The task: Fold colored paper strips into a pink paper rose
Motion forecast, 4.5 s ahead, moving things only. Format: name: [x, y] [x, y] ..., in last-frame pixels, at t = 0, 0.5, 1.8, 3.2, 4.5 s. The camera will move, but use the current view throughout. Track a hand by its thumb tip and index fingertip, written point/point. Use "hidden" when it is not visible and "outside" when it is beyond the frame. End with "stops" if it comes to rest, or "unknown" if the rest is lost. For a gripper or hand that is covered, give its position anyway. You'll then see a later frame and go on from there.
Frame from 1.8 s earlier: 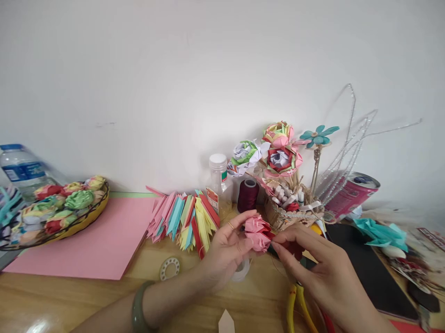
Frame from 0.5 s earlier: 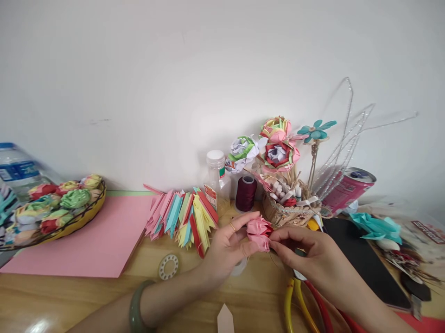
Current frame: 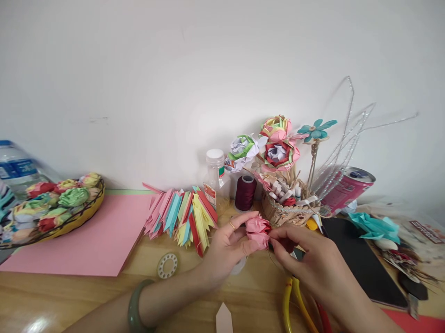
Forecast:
pink and red paper rose: [258, 231] [256, 229] [260, 233] [262, 240] [262, 242]
left hand: [262, 242]/[257, 213] [260, 239]/[254, 212] [262, 239]/[258, 214] [268, 253]/[264, 221] [269, 255]/[265, 221]
right hand: [272, 241]/[266, 245] [267, 236]/[262, 241] [269, 235]/[264, 244] [264, 246]/[267, 255] [269, 247]/[267, 258]

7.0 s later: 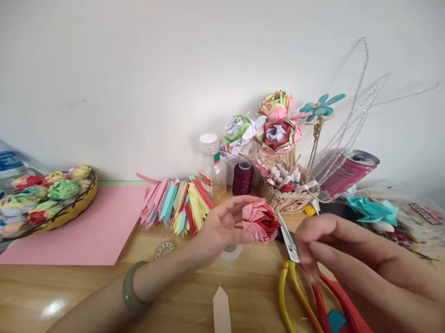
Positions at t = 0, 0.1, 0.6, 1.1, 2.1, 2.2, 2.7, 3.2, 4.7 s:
pink and red paper rose: [260, 222] [260, 221] [257, 222] [261, 221] [259, 225] [258, 225] [257, 221] [254, 222] [260, 233]
left hand: [257, 238]/[257, 200] [259, 244]/[257, 199] [258, 242]/[259, 208] [264, 245]/[257, 197] [265, 250]/[255, 209] [264, 247]/[255, 209] [263, 237]/[251, 209] [263, 239]/[248, 210] [268, 255]/[257, 219]

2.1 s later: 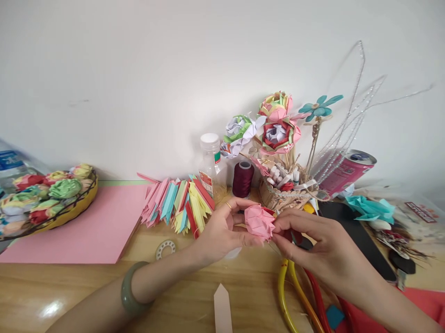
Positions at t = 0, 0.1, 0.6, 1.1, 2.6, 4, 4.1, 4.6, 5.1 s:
pink and red paper rose: [259, 223] [259, 222] [257, 218] [254, 220] [261, 230] [258, 226] [258, 225] [250, 213] [253, 218]
left hand: [265, 246]/[256, 207] [265, 243]/[255, 207] [263, 234]/[252, 207] [264, 236]/[248, 208] [269, 252]/[257, 217] [267, 245]/[254, 214] [266, 241]/[254, 211] [260, 229]/[245, 201] [262, 237]/[249, 202]
right hand: [274, 232]/[272, 241] [275, 230]/[272, 240] [275, 228]/[268, 234] [277, 232]/[269, 230] [266, 238]/[275, 251] [264, 231]/[272, 245] [264, 230]/[269, 241] [277, 232]/[270, 218] [284, 227]/[273, 219]

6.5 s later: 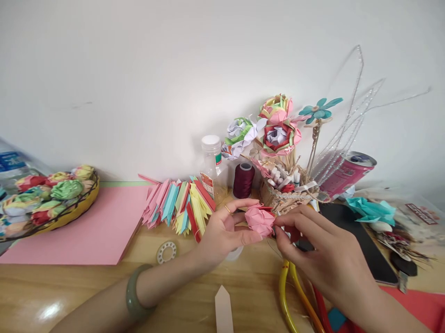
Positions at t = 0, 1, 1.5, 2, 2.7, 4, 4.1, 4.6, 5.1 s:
pink and red paper rose: [260, 221] [262, 225] [263, 230] [263, 230] [262, 230] [261, 228] [262, 229] [261, 226] [260, 223]
left hand: [263, 239]/[257, 204] [267, 247]/[259, 208] [268, 254]/[262, 214] [268, 254]/[261, 214] [265, 249]/[260, 213] [263, 245]/[264, 211] [264, 245]/[264, 212] [262, 242]/[263, 211] [261, 245]/[266, 217]
right hand: [280, 227]/[274, 228] [270, 233]/[269, 241] [267, 237]/[273, 249] [267, 238]/[276, 250] [265, 238]/[274, 247] [275, 230]/[266, 237] [277, 231]/[264, 234] [275, 227]/[264, 233] [275, 231]/[269, 238]

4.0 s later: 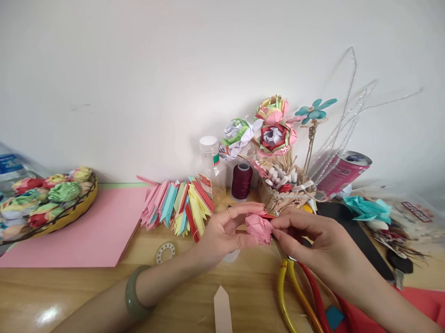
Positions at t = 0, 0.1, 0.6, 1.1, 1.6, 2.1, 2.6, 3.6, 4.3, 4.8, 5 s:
left hand: [261, 245]/[261, 211] [261, 245]/[261, 212] [260, 241]/[260, 210] [258, 244]/[263, 216] [259, 246]/[262, 216] [260, 250]/[262, 218] [262, 251]/[268, 222] [260, 244]/[269, 218] [261, 246]/[271, 221] [261, 250]/[274, 228] [260, 246]/[271, 222]
right hand: [272, 230]/[263, 236] [274, 230]/[262, 234] [272, 227]/[262, 232] [272, 230]/[266, 237] [268, 229]/[258, 231] [270, 225]/[265, 237] [272, 231]/[269, 243] [279, 230]/[261, 232] [276, 229]/[265, 234] [270, 233]/[275, 244] [272, 230]/[266, 239]

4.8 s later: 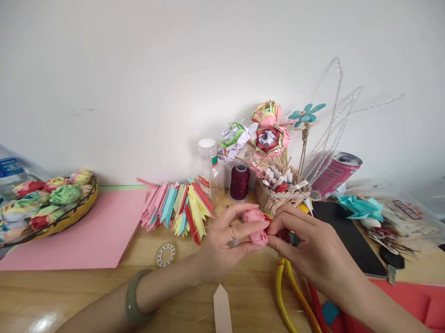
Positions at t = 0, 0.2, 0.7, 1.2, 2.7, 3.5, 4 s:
pink and red paper rose: [256, 228] [254, 223] [254, 224] [257, 229] [255, 220] [251, 218] [243, 223]
left hand: [258, 246]/[269, 225] [257, 243]/[266, 219] [257, 244]/[266, 220] [260, 247]/[272, 225] [258, 238]/[252, 199] [238, 209]/[251, 199] [228, 198]/[255, 214]
right hand: [266, 230]/[271, 241] [268, 227]/[262, 236] [265, 230]/[262, 238] [265, 231]/[270, 244] [286, 233]/[271, 226] [279, 219]/[268, 216] [273, 225]/[263, 223]

